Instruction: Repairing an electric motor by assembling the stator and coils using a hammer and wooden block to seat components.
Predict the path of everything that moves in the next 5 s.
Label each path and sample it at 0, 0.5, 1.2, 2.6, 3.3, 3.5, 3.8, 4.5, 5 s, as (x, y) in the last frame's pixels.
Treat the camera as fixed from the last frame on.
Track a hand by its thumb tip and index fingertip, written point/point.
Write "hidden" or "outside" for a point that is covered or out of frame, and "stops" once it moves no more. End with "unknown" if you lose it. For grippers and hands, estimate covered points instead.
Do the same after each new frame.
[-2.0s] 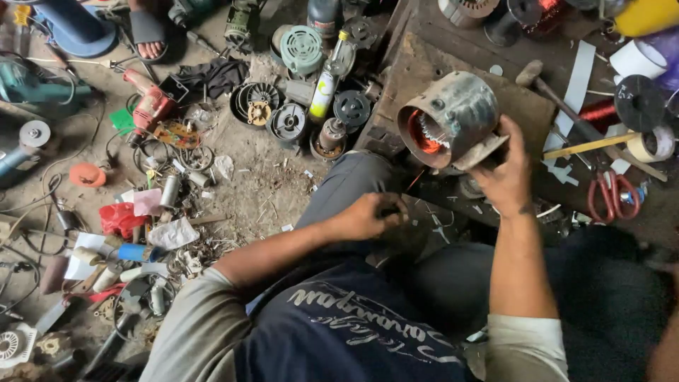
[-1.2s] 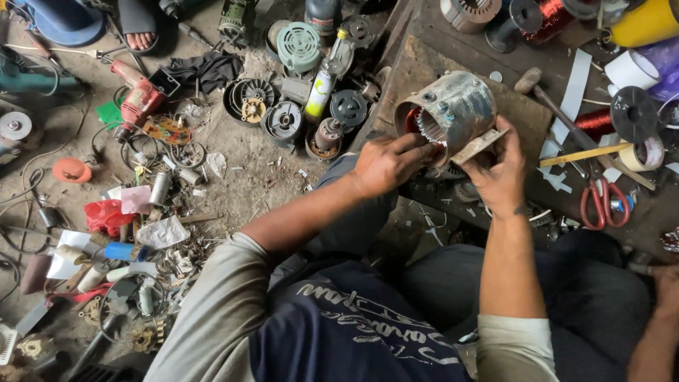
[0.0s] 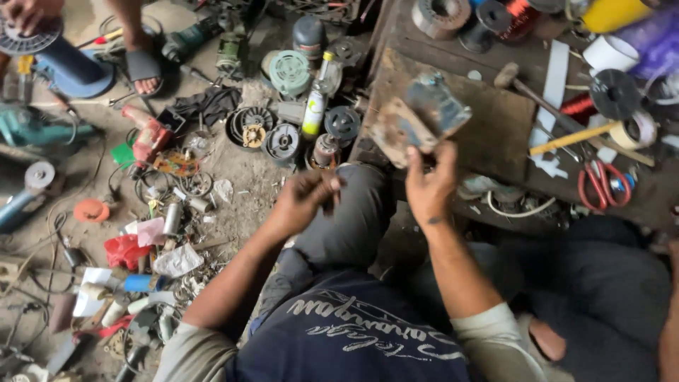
metal motor stator housing with copper coils: (422, 117) (422, 113) (432, 113) (432, 112) (436, 107) (432, 111) (424, 112) (438, 101) (445, 100)
left hand: (338, 183)/(342, 189) (426, 169)/(421, 121) (421, 160)/(414, 140) (431, 157)/(426, 143) (434, 148)/(437, 142) (427, 153)/(426, 145) (411, 153)/(414, 138) (428, 142)/(435, 123) (427, 141)/(440, 119)
right hand: (409, 148)/(429, 146) (415, 172)/(416, 162) (411, 163)/(418, 151) (424, 153)/(430, 141) (432, 148)/(434, 142) (429, 152)/(453, 110) (428, 150)/(425, 135) (414, 155)/(428, 140) (420, 144)/(442, 124)

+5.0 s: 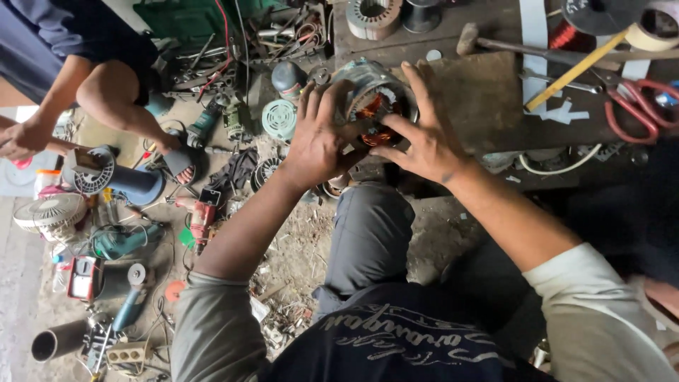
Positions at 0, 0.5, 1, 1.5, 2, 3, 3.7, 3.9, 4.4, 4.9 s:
metal motor stator housing with copper coils: (368, 102) (359, 96) (371, 100) (414, 106) (428, 104) (426, 101) (389, 114) (389, 112) (395, 112) (393, 106)
small hammer: (515, 48) (515, 48) (515, 48) (519, 31) outside (451, 160) (409, 177) (409, 174) (425, 173) (435, 158)
left hand: (368, 148)/(369, 123) (362, 152)/(353, 131) (362, 152)/(364, 126) (412, 121)/(419, 86) (439, 103)/(426, 94) (443, 97)/(423, 87) (367, 165)/(370, 132) (372, 163)/(372, 128) (388, 149)/(387, 120) (395, 121)/(392, 110)
right hand: (370, 149)/(381, 122) (365, 142)/(372, 128) (380, 136)/(382, 112) (533, 40)/(536, 31) outside (451, 171)/(453, 150) (414, 194)/(414, 167) (415, 192)/(415, 167) (431, 186)/(422, 164) (443, 167)/(430, 149)

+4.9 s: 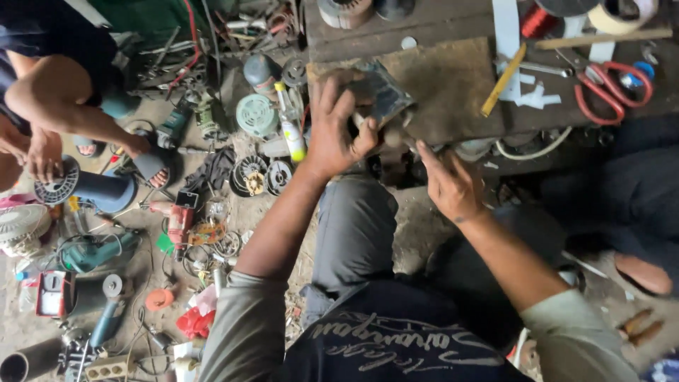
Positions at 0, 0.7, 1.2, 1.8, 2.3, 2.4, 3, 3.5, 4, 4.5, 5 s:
metal motor stator housing with copper coils: (375, 100) (363, 96) (364, 98) (365, 103) (361, 100) (361, 100) (354, 112) (362, 96) (383, 98) (369, 98) (362, 110)
small hammer: (420, 152) (406, 154) (378, 166) (353, 173) (372, 157) (362, 166) (357, 188) (387, 163) (414, 169) (450, 166) hidden
left hand: (377, 116)/(374, 105) (358, 121)/(355, 101) (364, 124)/(353, 108) (377, 130)/(346, 85) (372, 132)/(362, 94) (375, 136)/(351, 87) (364, 141)/(349, 109) (361, 131)/(350, 109) (379, 126)/(367, 109) (393, 169)/(393, 130) (354, 150)/(363, 142)
right hand: (429, 162)/(415, 143) (411, 177)/(417, 148) (404, 184)/(408, 156) (400, 172)/(394, 156) (410, 164)/(401, 149) (403, 167)/(394, 153) (405, 174)/(401, 154) (404, 180)/(405, 155) (412, 181)/(408, 160) (452, 168)/(452, 148) (382, 148)/(385, 134)

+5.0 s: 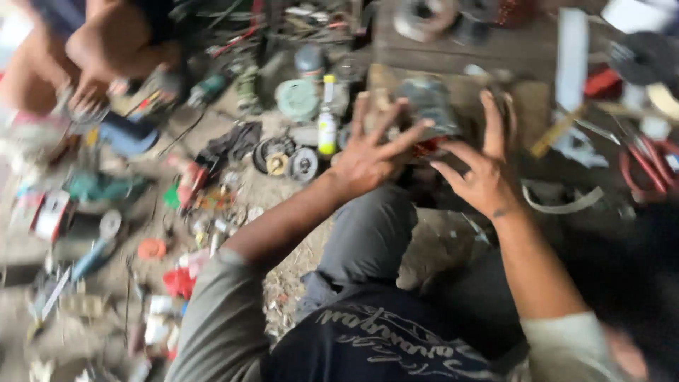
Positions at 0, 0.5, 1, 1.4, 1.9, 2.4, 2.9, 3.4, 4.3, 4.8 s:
metal motor stator housing with copper coils: (426, 115) (423, 103) (425, 95) (430, 88) (424, 88) (426, 97) (418, 95) (420, 90) stops
left hand: (404, 150)/(414, 146) (405, 151)/(411, 123) (418, 154)/(417, 121) (425, 152)/(425, 100) (412, 142)/(419, 112) (408, 148)/(413, 131) (403, 142)/(407, 121) (407, 126)/(408, 98) (409, 121)/(414, 87) (407, 115)/(408, 94)
right hand: (434, 156)/(443, 142) (416, 146)/(425, 132) (418, 143)/(429, 131) (421, 132)/(437, 127) (431, 133)/(435, 105) (455, 129)/(450, 115) (428, 134)/(433, 121) (414, 132)/(429, 122) (412, 122)/(426, 113) (422, 122)/(434, 116)

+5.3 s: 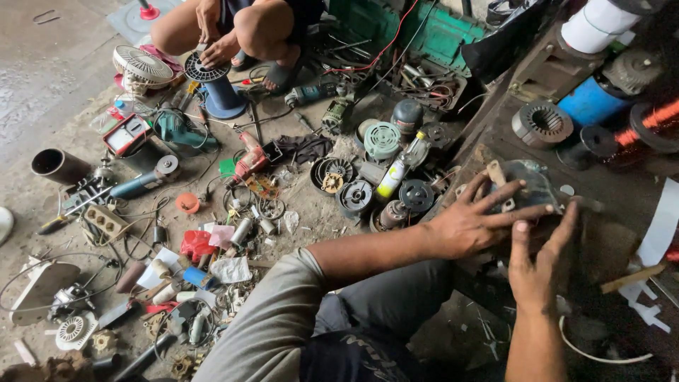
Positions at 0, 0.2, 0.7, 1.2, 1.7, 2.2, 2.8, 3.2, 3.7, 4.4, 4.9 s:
metal motor stator housing with copper coils: (520, 196) (517, 210) (518, 206) (518, 199) (525, 201) (522, 202) (512, 195) (517, 200) (520, 190) (514, 191) (511, 183)
left hand: (498, 236)/(518, 228) (490, 277)/(493, 265) (480, 239)/(484, 192) (492, 277)/(502, 217) (452, 230)/(445, 210) (448, 229)/(452, 226) (519, 171)/(514, 152) (517, 186)/(509, 172) (521, 174)/(507, 162) (527, 168)/(514, 180) (497, 222)/(499, 155)
right hand: (521, 226)/(574, 203) (546, 238)/(570, 215) (531, 216)/(589, 194) (518, 237)/(542, 210) (490, 222)/(547, 208) (510, 237)/(542, 228) (522, 260)/(543, 250) (517, 292)/(507, 283) (493, 227)/(505, 214) (477, 219)/(484, 212) (493, 225)/(507, 210)

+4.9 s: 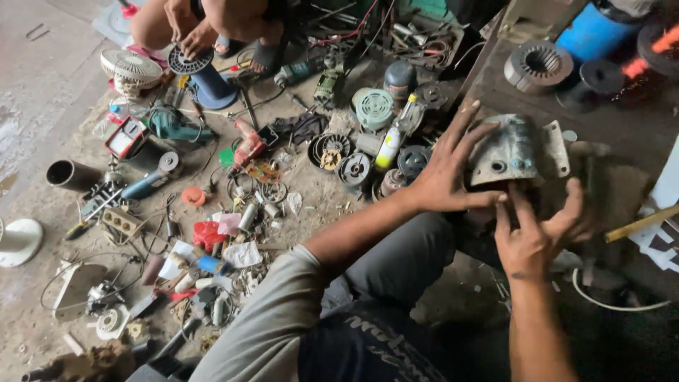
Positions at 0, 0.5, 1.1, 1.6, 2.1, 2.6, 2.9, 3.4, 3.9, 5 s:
metal motor stator housing with copper coils: (512, 154) (515, 163) (517, 181) (507, 173) (507, 169) (515, 165) (514, 167) (508, 164) (516, 162) (504, 168)
small hammer: (589, 186) (589, 186) (589, 186) (594, 212) (609, 253) (551, 243) (562, 241) (526, 243) (529, 240) (603, 277)
left hand: (501, 198)/(494, 125) (484, 199)/(496, 139) (496, 225)/(497, 154) (520, 154)/(508, 147) (516, 145)/(501, 161) (530, 143)/(512, 132) (527, 145)/(497, 133) (503, 151)/(507, 136) (505, 142)/(509, 125) (496, 146)/(511, 132)
right hand: (498, 201)/(512, 183) (499, 207)/(509, 191) (528, 245)/(546, 228) (596, 252)/(613, 245) (594, 290)/(608, 281) (533, 272)/(532, 250) (538, 257)/(538, 236) (505, 267)/(524, 248) (494, 262)/(511, 240) (510, 275)/(525, 256)

